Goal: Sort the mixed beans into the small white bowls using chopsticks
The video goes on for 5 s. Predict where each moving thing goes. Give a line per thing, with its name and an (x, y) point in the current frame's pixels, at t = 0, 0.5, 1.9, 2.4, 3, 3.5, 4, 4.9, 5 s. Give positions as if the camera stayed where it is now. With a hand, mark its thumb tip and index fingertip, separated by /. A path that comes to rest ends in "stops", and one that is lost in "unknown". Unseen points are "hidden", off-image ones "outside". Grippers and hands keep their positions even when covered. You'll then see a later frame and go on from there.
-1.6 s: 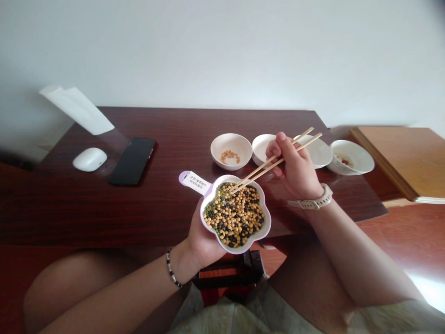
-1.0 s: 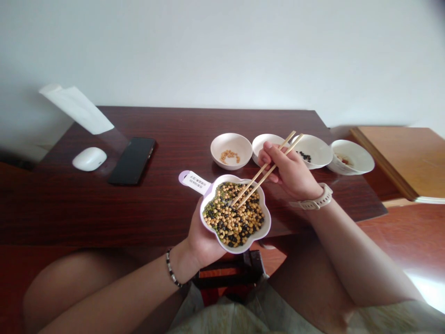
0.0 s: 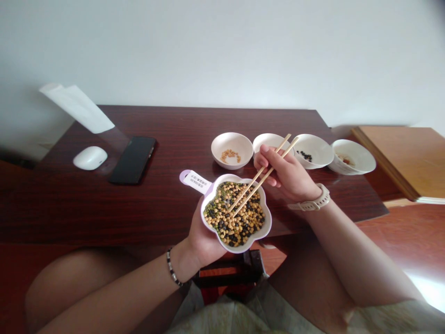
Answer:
pair of wooden chopsticks: (263, 174) (260, 177) (267, 170) (264, 174) (261, 175) (264, 172) (288, 147) (275, 159) (271, 164)
right hand: (264, 144)/(265, 166) (259, 149)/(260, 170) (269, 138)/(270, 163) (265, 144)/(266, 168) (262, 146)/(263, 168) (270, 137)/(271, 162) (302, 120)/(292, 145) (288, 124)/(286, 150) (278, 131)/(277, 156)

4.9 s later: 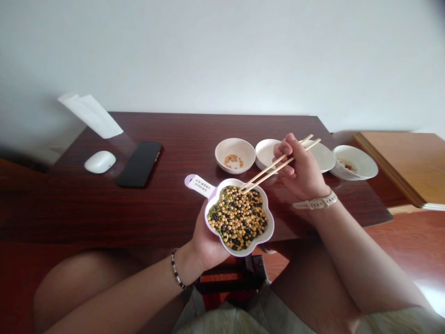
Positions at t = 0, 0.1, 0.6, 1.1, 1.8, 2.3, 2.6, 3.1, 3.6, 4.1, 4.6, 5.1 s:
pair of wooden chopsticks: (279, 164) (275, 168) (262, 175) (262, 176) (262, 176) (285, 158) (296, 153) (295, 154) (291, 156) (272, 172) stops
right hand: (291, 131)/(289, 155) (281, 137)/(281, 161) (269, 148)/(265, 169) (269, 148)/(266, 170) (268, 149)/(265, 170) (302, 128)/(294, 153) (306, 129)/(294, 153) (301, 131)/(292, 156) (307, 124)/(303, 150) (278, 142)/(276, 166) (275, 146)/(271, 169) (276, 143)/(276, 168)

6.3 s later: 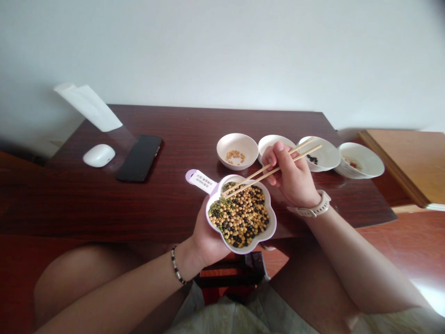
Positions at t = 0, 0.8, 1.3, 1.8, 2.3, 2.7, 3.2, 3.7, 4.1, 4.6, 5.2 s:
pair of wooden chopsticks: (271, 169) (293, 151) (304, 150) (303, 150) (282, 163) (280, 166) (299, 159) (295, 159) (297, 160) (304, 151) (304, 151)
right hand: (277, 143)/(274, 166) (312, 121)/(303, 147) (308, 127)/(296, 153) (314, 125)/(300, 151) (292, 130)/(288, 157) (285, 136)/(282, 162) (311, 125)/(305, 155) (308, 125)/(303, 153) (301, 133)/(296, 161) (329, 119)/(311, 148) (315, 128)/(299, 154)

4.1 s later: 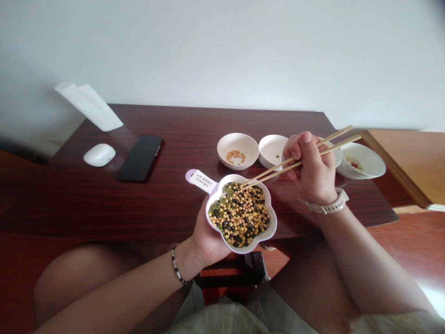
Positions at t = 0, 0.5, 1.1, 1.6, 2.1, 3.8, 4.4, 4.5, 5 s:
pair of wooden chopsticks: (299, 160) (305, 151) (306, 151) (305, 150) (306, 151) (344, 196) (304, 182) (300, 179) (290, 172)
right hand: (303, 132)/(297, 160) (331, 118)/(312, 148) (317, 128)/(301, 153) (316, 127)/(300, 153) (314, 127)/(300, 154) (383, 160)/(338, 196) (305, 156)/(299, 182) (303, 153)/(294, 179) (304, 141)/(287, 168)

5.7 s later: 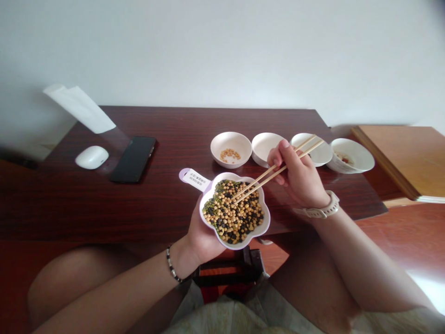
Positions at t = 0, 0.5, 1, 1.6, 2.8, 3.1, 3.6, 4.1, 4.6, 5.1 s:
pair of wooden chopsticks: (276, 170) (283, 161) (289, 150) (291, 152) (281, 165) (292, 151) (288, 151) (272, 171) (269, 173) (268, 173)
right hand: (288, 138)/(279, 167) (300, 127)/(294, 155) (306, 125)/(292, 147) (312, 122)/(298, 149) (295, 129)/(290, 159) (312, 123)/(302, 147) (308, 123)/(300, 147) (278, 138)/(275, 164) (275, 141)/(271, 167) (273, 142)/(271, 167)

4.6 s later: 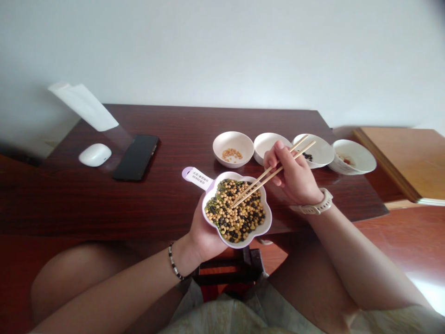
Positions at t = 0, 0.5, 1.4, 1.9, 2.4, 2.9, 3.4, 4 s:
pair of wooden chopsticks: (272, 173) (271, 173) (271, 173) (271, 173) (274, 171) (274, 171) (279, 167) (291, 149)
right hand: (278, 141)/(274, 167) (277, 141)/(274, 167) (276, 143)/(275, 168) (277, 144)/(272, 170) (279, 140)/(278, 166) (279, 142)/(275, 167) (292, 131)/(290, 160) (311, 127)/(297, 149)

